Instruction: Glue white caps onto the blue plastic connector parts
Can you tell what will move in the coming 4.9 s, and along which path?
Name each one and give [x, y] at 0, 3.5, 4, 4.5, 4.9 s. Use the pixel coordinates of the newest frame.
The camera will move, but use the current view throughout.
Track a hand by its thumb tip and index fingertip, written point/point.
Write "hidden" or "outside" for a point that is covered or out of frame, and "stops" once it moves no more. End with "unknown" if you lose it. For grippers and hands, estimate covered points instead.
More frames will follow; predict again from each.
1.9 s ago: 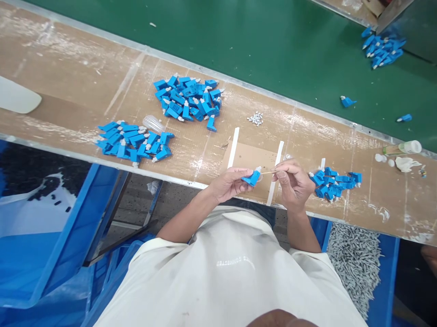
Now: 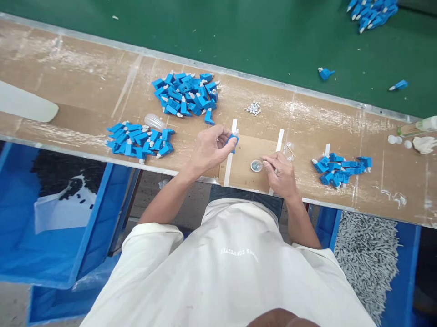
blue connector with white tip: [233, 139] [99, 130] [104, 128] hidden hidden
blue connector with white tip: [325, 74] [295, 124] [283, 126] [256, 130] hidden
left hand: [235, 139]/[230, 142] [86, 128]/[87, 128] [87, 120]/[100, 128] [56, 114]/[72, 117] [272, 159]/[274, 149]
right hand: [265, 162]/[258, 160] [314, 143]/[316, 129] unknown

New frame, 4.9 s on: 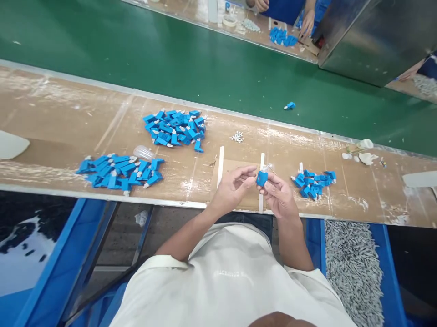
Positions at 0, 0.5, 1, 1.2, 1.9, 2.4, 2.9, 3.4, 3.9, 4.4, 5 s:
thin wooden glue stick: hidden hidden hidden hidden [254, 177] [244, 182] [246, 180] [251, 179] [255, 178] [251, 178] [248, 177]
blue connector with white tip: [262, 178] [252, 164] [245, 148] [247, 155] [225, 166] [218, 172] [221, 168] [228, 174] [239, 182] stops
blue connector with white tip: [290, 106] [290, 106] [282, 107] [287, 146] [289, 159] stops
left hand: [256, 180]/[256, 172] [256, 161]/[258, 161] [244, 143]/[249, 147] [248, 151]/[252, 154] [227, 164]/[228, 161] [222, 169]/[222, 167] [221, 166]/[225, 163] [230, 171]/[229, 172] [239, 176]/[242, 182] [240, 177]/[240, 185] [239, 177]/[240, 185]
right hand: [265, 183]/[259, 177] [270, 149]/[272, 143] [281, 113]/[278, 113] [284, 148]/[282, 148] [252, 183]/[252, 179] [245, 182]/[242, 185] [245, 180]/[243, 182] [256, 176]/[255, 179] [264, 174]/[262, 175] [258, 177]/[254, 177] [255, 180]/[250, 180]

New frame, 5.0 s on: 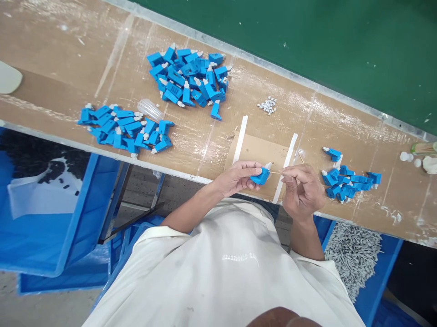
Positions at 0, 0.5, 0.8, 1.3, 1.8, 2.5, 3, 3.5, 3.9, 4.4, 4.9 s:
blue connector with white tip: [262, 175] [259, 176] [251, 171] [241, 161] [249, 164] [242, 162] [252, 167] [257, 167] [256, 168] [256, 167] [261, 171]
small white cap: hidden hidden hidden hidden hidden [275, 127] [267, 167] [265, 167] [263, 167] [263, 167] hidden
left hand: [266, 169]/[262, 175] [264, 171]/[260, 176] [254, 166]/[255, 169] [242, 159]/[246, 161] [250, 159]/[252, 161] [243, 157]/[247, 157] [253, 160]/[252, 163] [259, 160]/[258, 160] [256, 161]/[257, 161] [257, 163]/[259, 163] [263, 165]/[261, 168]
right hand: [286, 177]/[279, 176] [286, 178]/[280, 176] [291, 173]/[286, 171] [284, 154]/[279, 148] [274, 114]/[269, 119] [274, 131]/[270, 131] [271, 168]/[270, 164] [267, 168]/[269, 165] [260, 169]/[264, 166] [260, 168]/[264, 168] [268, 171]/[267, 161]

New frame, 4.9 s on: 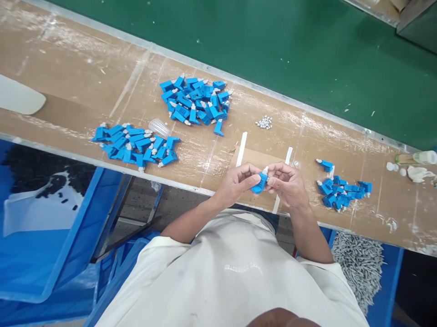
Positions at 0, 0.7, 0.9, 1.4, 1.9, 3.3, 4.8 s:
blue connector with white tip: [260, 182] [254, 181] [252, 177] hidden hidden hidden hidden
blue connector with white tip: [326, 164] [326, 164] [326, 164] [326, 164] [326, 164] [232, 167] [234, 169]
left hand: [262, 176]/[260, 179] [258, 176]/[259, 179] [256, 175]/[257, 177] [194, 111]/[194, 112] [234, 125]/[238, 115] [245, 173]/[247, 169] [236, 170]/[236, 168]
right hand: [267, 181]/[266, 172] [284, 177]/[269, 168] [283, 182]/[273, 175] [317, 197]/[308, 193] [312, 209]/[308, 204] [285, 194]/[289, 183] [269, 179]/[266, 182]

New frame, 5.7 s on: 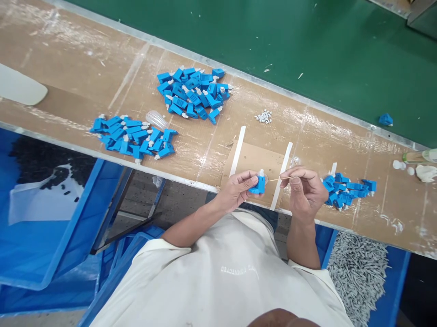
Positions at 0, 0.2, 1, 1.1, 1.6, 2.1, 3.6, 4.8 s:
blue connector with white tip: [258, 183] [259, 185] [259, 187] [258, 187] [251, 181] [237, 175] [246, 170] [253, 173]
small white cap: hidden hidden hidden hidden hidden hidden [271, 156] [258, 172]
left hand: [260, 177]/[261, 182] [261, 178]/[261, 184] [260, 180]/[261, 182] [260, 179]/[262, 182] [252, 173]/[254, 176] [236, 167]/[238, 169] [244, 163]/[248, 164] [253, 168]/[254, 166]
right hand: [292, 178]/[288, 178] [287, 181]/[282, 181] [279, 182]/[274, 182] [279, 182]/[273, 181] [287, 177]/[283, 176] [282, 146]/[276, 143] [271, 156]/[272, 153] [254, 174]/[260, 172]

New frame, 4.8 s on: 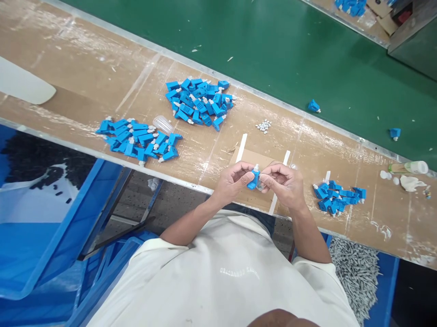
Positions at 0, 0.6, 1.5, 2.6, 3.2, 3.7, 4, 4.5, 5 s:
thin wooden glue stick: hidden hidden hidden hidden hidden [266, 179] [265, 183] [281, 182] [278, 182]
blue connector with white tip: [254, 178] [256, 182] [179, 84] hidden hidden hidden hidden hidden hidden
blue connector with white tip: [314, 107] [314, 107] [314, 107] [260, 165] [256, 168] [242, 165] [246, 169] [260, 182] [265, 187]
left hand: [256, 174]/[255, 172] [259, 179]/[257, 180] [190, 92]/[190, 92] [261, 165]/[256, 167] [256, 165]/[254, 166] [245, 160]/[241, 163] [249, 164]/[245, 167] [261, 176]/[258, 182] [266, 181]/[260, 189]
right hand: [257, 179]/[261, 177] [260, 184]/[263, 176] [296, 116]/[299, 115] [273, 174]/[269, 164] [270, 172]/[266, 157] [258, 179]/[256, 179] [263, 186]/[258, 185] [291, 179]/[287, 179] [286, 183]/[283, 183]

